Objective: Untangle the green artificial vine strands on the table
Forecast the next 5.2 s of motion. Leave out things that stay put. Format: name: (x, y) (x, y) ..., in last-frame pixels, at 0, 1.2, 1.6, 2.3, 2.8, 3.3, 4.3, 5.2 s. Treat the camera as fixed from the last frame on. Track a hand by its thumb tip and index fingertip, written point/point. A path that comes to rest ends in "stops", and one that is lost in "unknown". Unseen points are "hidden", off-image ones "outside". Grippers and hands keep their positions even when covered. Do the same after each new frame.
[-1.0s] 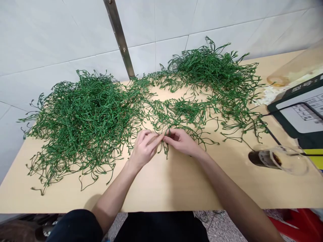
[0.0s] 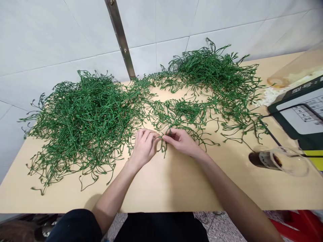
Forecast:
left hand: (158, 138)/(159, 138) (162, 141)/(152, 129) (160, 140)/(163, 138) (150, 133)/(149, 129) (158, 138)/(159, 136) (159, 140)/(164, 137) (160, 139)/(162, 145) (159, 147)/(169, 137)

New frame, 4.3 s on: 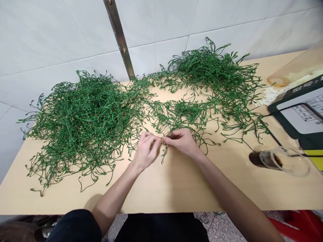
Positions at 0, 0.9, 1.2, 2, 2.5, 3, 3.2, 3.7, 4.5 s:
left hand: (160, 140)/(162, 145) (158, 147)/(169, 138) (160, 142)/(168, 135) (160, 145)/(161, 146) (160, 140)/(163, 137) (160, 140)/(162, 139) (160, 140)/(162, 142) (161, 140)/(163, 144) (158, 141)/(156, 126)

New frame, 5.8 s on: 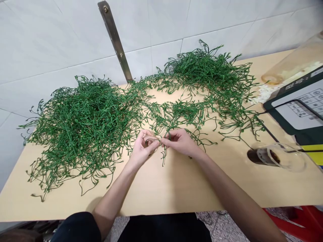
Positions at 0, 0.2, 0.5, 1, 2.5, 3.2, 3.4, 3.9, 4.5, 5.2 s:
small tangle of green vine strands: (164, 143) (166, 141) (166, 140) (171, 134) (163, 138) (164, 140) (163, 139) (161, 137) (166, 141) (175, 131)
left hand: (161, 142)/(151, 138) (156, 139)/(151, 137) (139, 130)/(136, 123) (163, 146)/(166, 136) (153, 138)/(157, 134) (160, 143)/(162, 140) (164, 145)/(162, 140) (160, 139)/(159, 140) (168, 148)/(169, 148) (145, 133)/(145, 137)
right hand: (158, 142)/(164, 146) (161, 137)/(165, 141) (163, 135)/(166, 140) (177, 139)/(183, 144) (163, 139)/(165, 142) (161, 141)/(165, 145) (162, 137)/(166, 148) (162, 133)/(163, 144) (160, 134)/(164, 138) (177, 122)/(180, 124)

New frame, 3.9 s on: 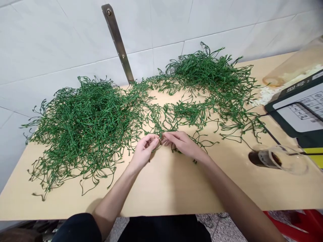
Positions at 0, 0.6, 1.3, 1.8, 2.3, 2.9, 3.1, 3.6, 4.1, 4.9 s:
small tangle of green vine strands: (162, 138) (168, 142) (176, 132) (169, 137) (165, 139) (162, 137) (162, 137) (161, 139) (160, 138) (161, 143)
left hand: (161, 139)/(160, 141) (169, 149)/(170, 149) (147, 134)/(147, 138) (162, 142)/(161, 140) (164, 143)/(161, 141) (155, 136)/(155, 134) (156, 136)/(155, 135) (160, 140)/(162, 137) (162, 142)/(160, 140) (158, 139)/(164, 139)
right hand: (163, 134)/(164, 145) (162, 134)/(165, 138) (178, 123)/(181, 125) (168, 127)/(172, 134) (160, 137)/(163, 140) (165, 131)/(163, 130) (171, 127)/(170, 125) (162, 139)/(159, 133) (162, 142)/(162, 134) (162, 138)/(171, 133)

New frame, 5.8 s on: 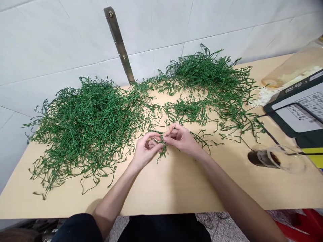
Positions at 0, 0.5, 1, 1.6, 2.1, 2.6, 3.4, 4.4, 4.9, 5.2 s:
small tangle of green vine strands: (161, 143) (158, 143) (158, 143) (158, 140) (159, 141) (159, 138) (161, 136) (161, 132) (161, 132) (159, 133)
left hand: (164, 144)/(161, 137) (163, 142)/(160, 142) (160, 138)/(153, 138) (158, 138)/(152, 138) (157, 139)/(159, 139) (157, 140)/(158, 144) (137, 130)/(127, 119) (160, 141)/(159, 142) (155, 138)/(157, 135) (156, 140)/(156, 133)
right hand: (162, 139)/(170, 134) (160, 142)/(168, 136) (161, 141)/(168, 140) (162, 140)/(169, 139) (162, 139)/(171, 138) (163, 139)/(169, 143) (167, 138)/(173, 138) (166, 134)/(173, 132) (166, 133)/(173, 129) (162, 137)/(168, 132)

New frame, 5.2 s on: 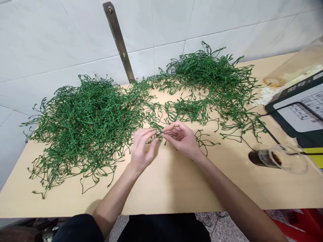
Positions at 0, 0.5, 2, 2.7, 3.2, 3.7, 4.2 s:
small tangle of green vine strands: (159, 132) (159, 136) (159, 137) (161, 139) stops
left hand: (156, 139)/(156, 132) (158, 138)/(161, 137) (156, 138)/(154, 135) (160, 144)/(161, 140) (159, 141)/(162, 142) (154, 143)/(167, 133) (156, 140)/(159, 132)
right hand: (163, 136)/(168, 131) (163, 139)/(165, 136) (162, 138)/(164, 136) (163, 136)/(168, 134) (163, 137)/(171, 133) (161, 139)/(171, 132) (161, 139)/(171, 115)

